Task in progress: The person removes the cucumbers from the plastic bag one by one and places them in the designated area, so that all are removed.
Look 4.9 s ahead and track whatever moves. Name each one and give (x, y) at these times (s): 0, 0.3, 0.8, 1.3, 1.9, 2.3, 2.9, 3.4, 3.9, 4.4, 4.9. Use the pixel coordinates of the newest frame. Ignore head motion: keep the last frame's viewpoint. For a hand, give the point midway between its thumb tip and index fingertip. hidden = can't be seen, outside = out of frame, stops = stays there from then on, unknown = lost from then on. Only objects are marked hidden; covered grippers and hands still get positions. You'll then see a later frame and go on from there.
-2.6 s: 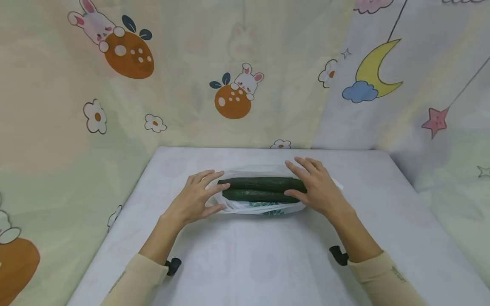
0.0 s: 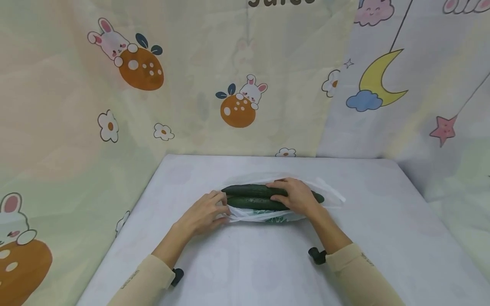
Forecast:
long green cucumber: (272, 191) (276, 190) (271, 193) (264, 189) (270, 183) (313, 178) (333, 186) (349, 189) (369, 201) (397, 220) (407, 239)
right hand: (271, 193) (276, 193) (272, 196) (265, 194) (273, 187) (314, 184) (335, 191) (350, 196) (370, 207) (397, 226) (404, 244)

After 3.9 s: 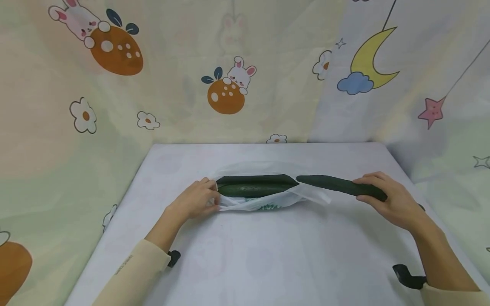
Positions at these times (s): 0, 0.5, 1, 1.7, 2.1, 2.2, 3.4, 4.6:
long green cucumber: (361, 189) (387, 207) (397, 225) (406, 233) (406, 233) (405, 233) (409, 243) (409, 243)
right hand: (361, 193) (386, 211) (391, 227) (400, 235) (398, 231) (397, 231) (382, 225) (327, 188)

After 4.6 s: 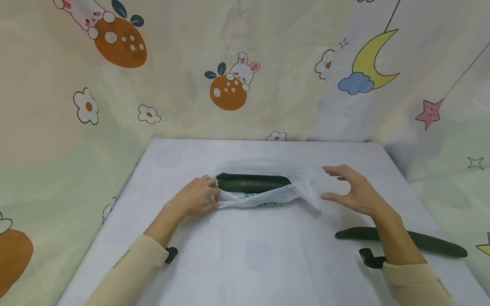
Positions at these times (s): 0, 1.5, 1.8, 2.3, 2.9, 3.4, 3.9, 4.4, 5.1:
tapered green cucumber: (255, 185) (253, 187) (253, 187) (254, 188) (254, 187) (255, 188) (255, 189) (257, 182) (249, 172)
right hand: (328, 185) (259, 191) (260, 190) (260, 190) (258, 186) (258, 188) (257, 190) (257, 184) (247, 174)

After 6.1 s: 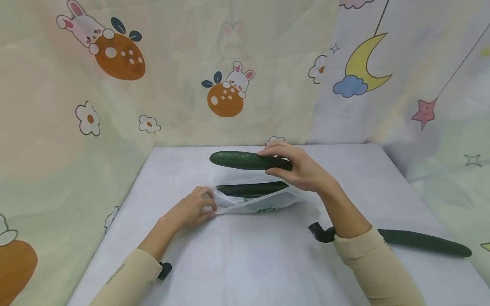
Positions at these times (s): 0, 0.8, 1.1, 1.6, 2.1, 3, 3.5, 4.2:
tapered green cucumber: (266, 162) (302, 168) (309, 171) (334, 179) (355, 188) (384, 208) (389, 216) (389, 218)
right hand: (266, 167) (301, 171) (306, 175) (330, 181) (351, 191) (379, 210) (381, 218) (379, 218)

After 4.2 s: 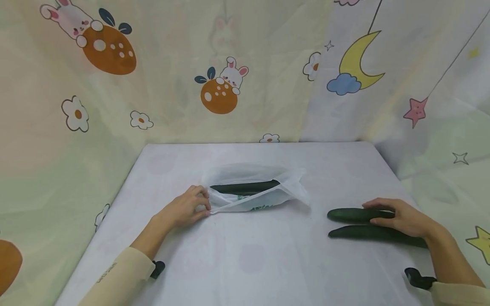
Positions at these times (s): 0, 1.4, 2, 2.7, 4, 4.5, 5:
right hand: (371, 215) (355, 193) (341, 184) (326, 176) (292, 164) (279, 165) (263, 168)

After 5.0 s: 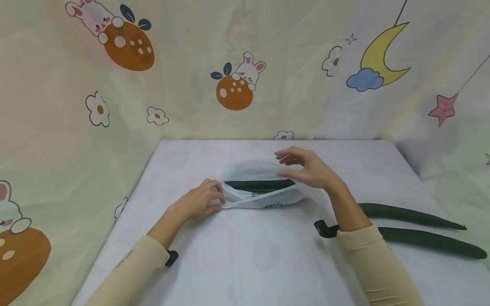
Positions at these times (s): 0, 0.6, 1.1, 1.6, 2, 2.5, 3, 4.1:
dark green cucumber: (260, 184) (260, 184) (260, 184) (260, 181) (261, 178) (261, 174) (261, 176) (259, 179)
right hand: (280, 166) (262, 174) (250, 184) (250, 188) (255, 183) (257, 177) (258, 179) (259, 182)

